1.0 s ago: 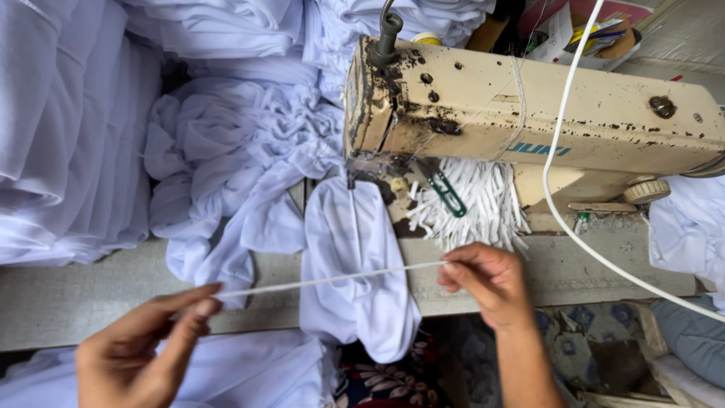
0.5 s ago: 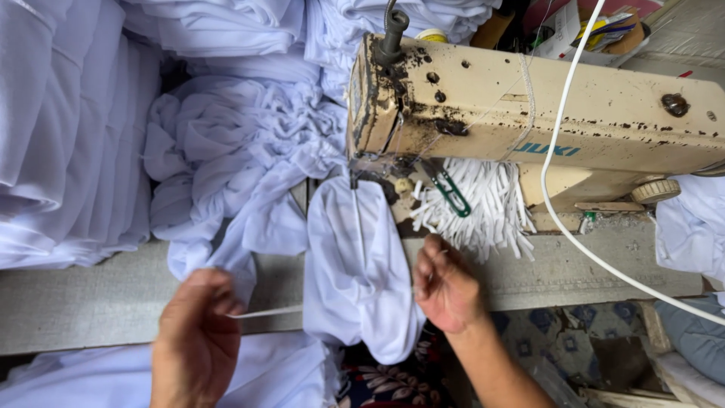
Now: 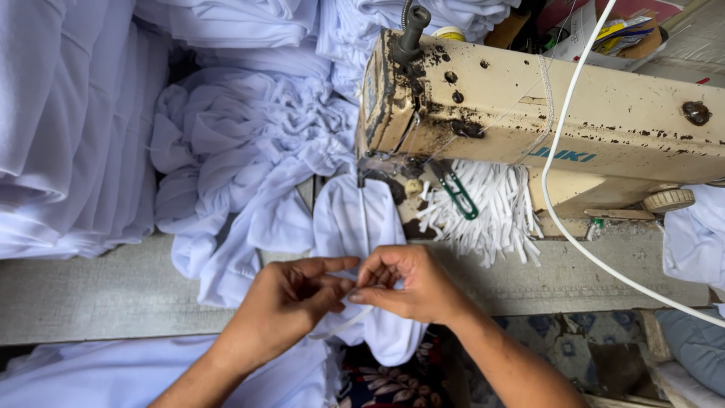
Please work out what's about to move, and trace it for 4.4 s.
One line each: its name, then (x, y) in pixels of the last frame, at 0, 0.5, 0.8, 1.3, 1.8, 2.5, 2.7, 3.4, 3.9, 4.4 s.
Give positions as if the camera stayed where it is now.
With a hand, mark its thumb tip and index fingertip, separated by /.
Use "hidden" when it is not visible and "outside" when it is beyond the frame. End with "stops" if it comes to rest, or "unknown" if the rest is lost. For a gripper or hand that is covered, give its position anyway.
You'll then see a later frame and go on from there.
thin white elastic strip: (342, 325) (374, 299) (366, 241) (365, 247) (365, 240) (362, 245) (359, 225) (365, 220) hidden hidden
white fabric garment piece: (362, 244) (362, 244) (362, 244) (362, 244) (362, 244) (351, 222) (354, 221) (359, 234) (375, 250) (368, 239)
left hand: (350, 292)/(361, 263) (358, 275)/(376, 250) (360, 195)/(362, 190) (353, 198)/(354, 191) (355, 200)/(351, 194) (350, 213)/(359, 207) (339, 207)/(353, 202) (352, 198)/(356, 194) (401, 225)/(377, 176) (375, 215)/(371, 185)
right hand: (350, 299)/(359, 289) (371, 262)/(370, 257) (372, 195)/(372, 195) (368, 198)/(374, 200) (371, 201)/(373, 199) (385, 210)/(372, 214) (389, 201)/(369, 201) (399, 200)/(393, 190) (590, 233)/(587, 220) (446, 197)/(450, 181)

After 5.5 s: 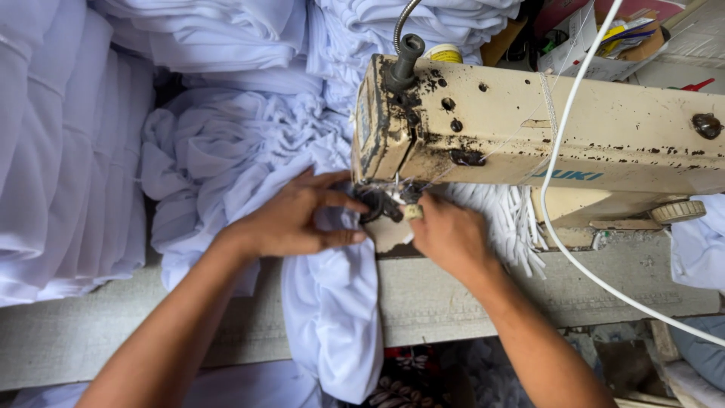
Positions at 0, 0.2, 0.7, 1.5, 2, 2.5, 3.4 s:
white fabric garment piece: (333, 289) (338, 291) (286, 268) (284, 290) (289, 289) (256, 294) (251, 274)
green thread snips: (406, 211) (419, 216) (462, 231) stops
left hand: (363, 251)/(372, 217) (341, 282)/(340, 260) (197, 313)/(241, 287) (367, 392)/(368, 366) (374, 372)/(380, 346) (360, 281)/(374, 255) (385, 320)/(372, 306)
right hand: (406, 214)/(418, 208) (408, 251)/(414, 203) (348, 337)/(352, 338) (384, 339)/(384, 345) (390, 341)/(377, 326) (373, 326)/(365, 323) (357, 328)/(361, 307)

